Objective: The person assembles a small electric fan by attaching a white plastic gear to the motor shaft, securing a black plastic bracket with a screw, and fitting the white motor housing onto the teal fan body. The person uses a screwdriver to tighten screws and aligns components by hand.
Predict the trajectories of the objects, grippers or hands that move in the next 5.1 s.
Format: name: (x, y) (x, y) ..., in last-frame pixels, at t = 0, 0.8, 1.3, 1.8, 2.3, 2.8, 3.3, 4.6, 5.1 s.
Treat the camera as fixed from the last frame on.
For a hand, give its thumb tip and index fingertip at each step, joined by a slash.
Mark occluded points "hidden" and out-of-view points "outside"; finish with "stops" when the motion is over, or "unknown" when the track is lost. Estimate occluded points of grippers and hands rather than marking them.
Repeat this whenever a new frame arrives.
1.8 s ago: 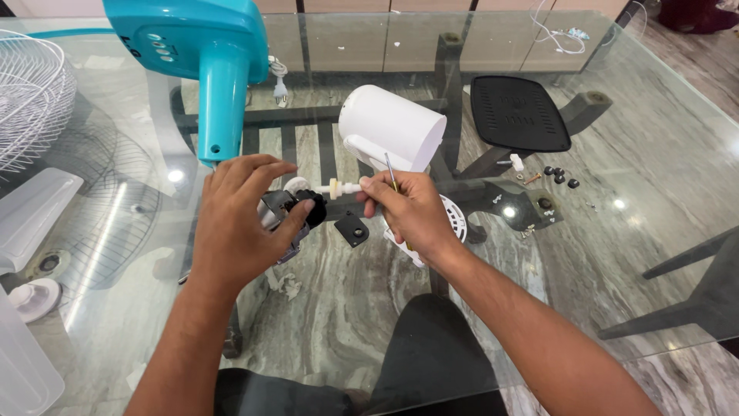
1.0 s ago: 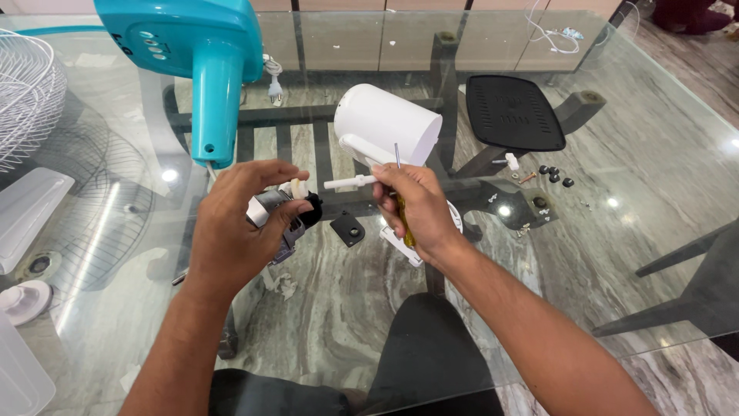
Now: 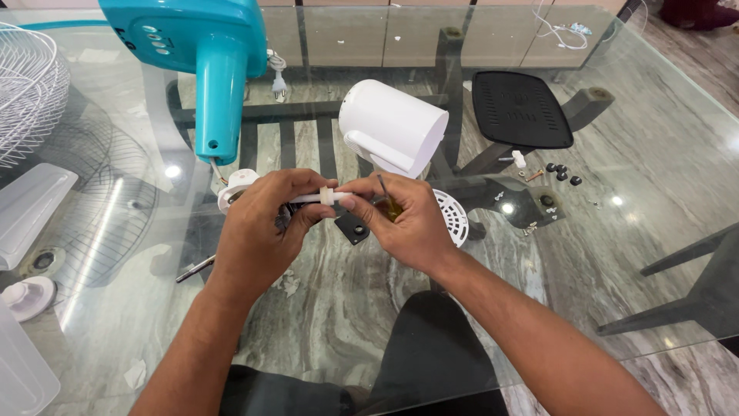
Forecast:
white plastic gear pin: (322, 198) (358, 181) (361, 182) (353, 185) (319, 197) (335, 198) (332, 201) (335, 192) (328, 195)
small cream plastic gear: (327, 196) (314, 189) (315, 187) (325, 192) (324, 196) (326, 198) (341, 201) (331, 190) (330, 195)
yellow-handled screwdriver: (391, 203) (423, 199) (421, 190) (417, 203) (395, 209) (388, 205) (386, 205) (397, 202) (387, 208)
left hand: (333, 211)/(316, 183) (318, 201)/(309, 180) (315, 200)/(313, 174) (336, 210)/(319, 180) (335, 212)/(320, 182) (298, 199)/(323, 179) (318, 199)/(319, 177) (306, 186)/(303, 181) (295, 184)/(298, 180)
right hand: (344, 203)/(338, 195) (379, 180)/(375, 171) (384, 172)/(375, 162) (369, 186)/(364, 173) (348, 204)/(340, 193) (345, 206)/(340, 194) (336, 219)/(336, 185) (347, 198)/(348, 191) (345, 205)/(349, 198)

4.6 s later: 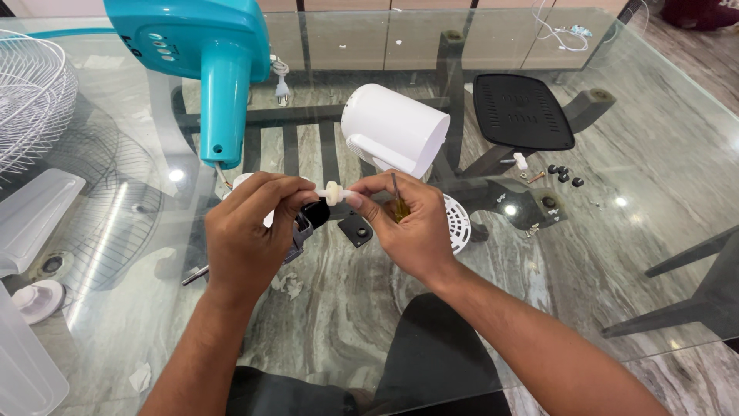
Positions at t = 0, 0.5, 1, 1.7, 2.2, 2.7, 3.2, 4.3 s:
grey metal fan motor with black gearbox: (294, 228) (294, 228) (294, 228) (280, 230) (280, 229) (276, 232) (275, 232) (269, 233)
white plastic gear pin: (337, 194) (330, 198) (353, 178) (347, 179) (340, 213) (331, 213) (332, 205) (329, 213)
small cream plastic gear: (334, 193) (333, 198) (360, 181) (353, 181) (346, 214) (336, 215) (335, 205) (328, 212)
yellow-handled screwdriver: (400, 205) (390, 210) (406, 186) (399, 184) (383, 204) (376, 207) (373, 210) (364, 218)
left hand: (309, 189)/(306, 184) (297, 187)/(300, 183) (209, 220)/(195, 211) (204, 266)/(199, 260) (207, 266)/(197, 263) (211, 266)/(200, 262) (215, 271)/(203, 264) (216, 267)/(207, 263)
right hand: (349, 201)/(351, 194) (347, 207)/(351, 200) (374, 187)/(377, 183) (368, 190)/(372, 185) (360, 222)/(365, 224) (352, 225)/(360, 230) (346, 214)/(356, 217) (342, 226)/(349, 224)

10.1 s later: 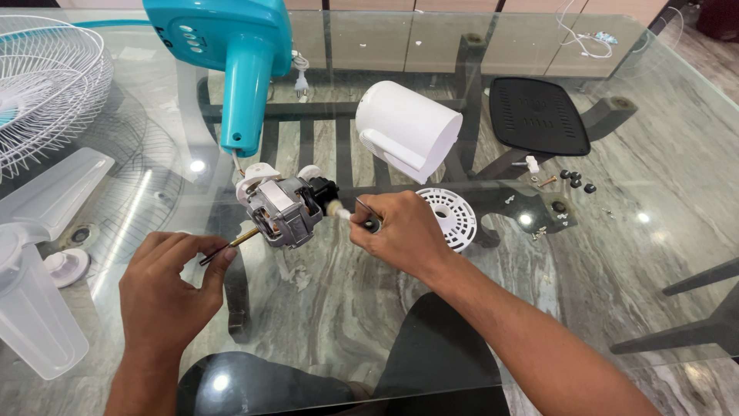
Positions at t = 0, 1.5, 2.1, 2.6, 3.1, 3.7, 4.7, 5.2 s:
grey metal fan motor with black gearbox: (284, 208) (283, 209) (284, 211) (289, 209) (306, 211) stops
yellow-handled screwdriver: (372, 213) (366, 216) (354, 202) (360, 199) (387, 192) (388, 212) (414, 195) (395, 206)
small black plastic cover plate: hidden hidden hidden hidden (362, 222) (372, 230) (363, 196) (345, 203)
left hand: (229, 252)/(220, 247) (226, 250)/(222, 248) (226, 254)/(226, 250) (229, 251)/(215, 249) (285, 228)/(256, 200) (346, 165)/(341, 158) (348, 171)/(340, 173) (347, 171)/(339, 174)
right hand: (354, 228)/(358, 223) (343, 223)/(352, 218) (329, 213)/(336, 208) (327, 223)/(343, 208) (362, 189)/(365, 183) (364, 233)/(378, 204) (370, 201)/(376, 196) (359, 210)/(358, 205)

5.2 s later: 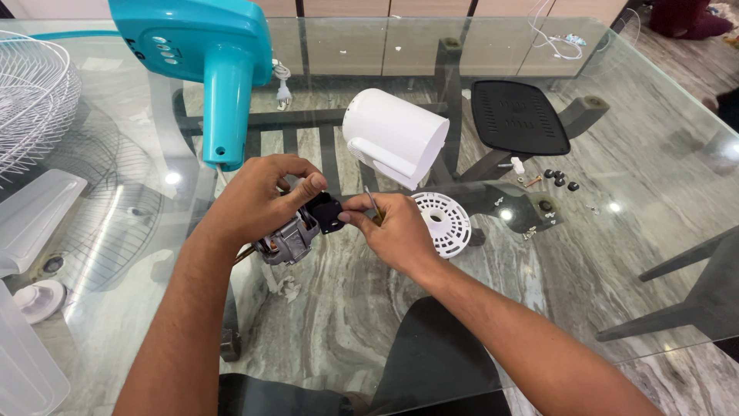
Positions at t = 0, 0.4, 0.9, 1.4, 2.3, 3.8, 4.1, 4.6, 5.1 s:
grey metal fan motor with black gearbox: (288, 231) (287, 232) (289, 232) (293, 232) (293, 233) (300, 234) stops
yellow-handled screwdriver: (378, 211) (371, 210) (364, 210) (357, 210) (347, 229) (366, 224) (424, 178) (565, 173) outside
left hand: (327, 180)/(319, 183) (327, 184)/(317, 183) (319, 203)/(319, 192) (316, 207)/(318, 190) (314, 210)/(316, 192) (316, 207)/(325, 190) stops
right hand: (342, 218)/(340, 213) (334, 211)/(336, 203) (332, 211)/(337, 204) (328, 210)/(338, 206) (323, 228)/(335, 192) (339, 228)/(338, 200) (399, 171)/(403, 167) (529, 200)/(536, 194) (734, 120)/(692, 123)

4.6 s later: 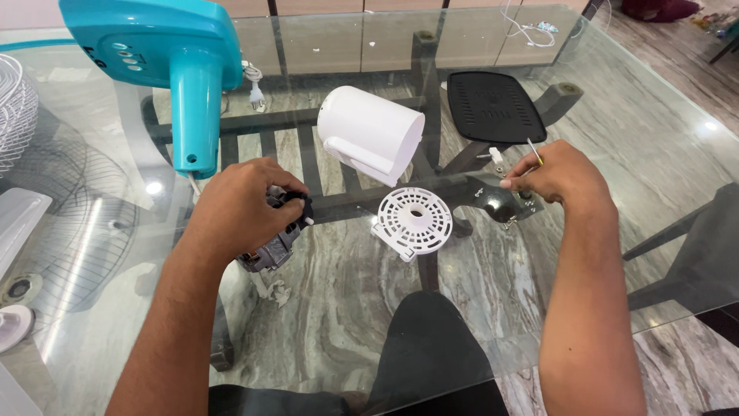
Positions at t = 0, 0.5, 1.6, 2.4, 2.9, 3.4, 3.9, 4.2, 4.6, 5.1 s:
yellow-handled screwdriver: (539, 158) (712, 114) (497, 148) (508, 142) (439, 161) (354, 185) (341, 194) hidden hidden hidden
right hand: (506, 187)/(513, 180) (694, 98)/(655, 103) (472, 177)/(468, 167) (485, 168)/(483, 161) (333, 208)/(318, 198) (323, 195)/(314, 186) (314, 203)/(312, 193) stops

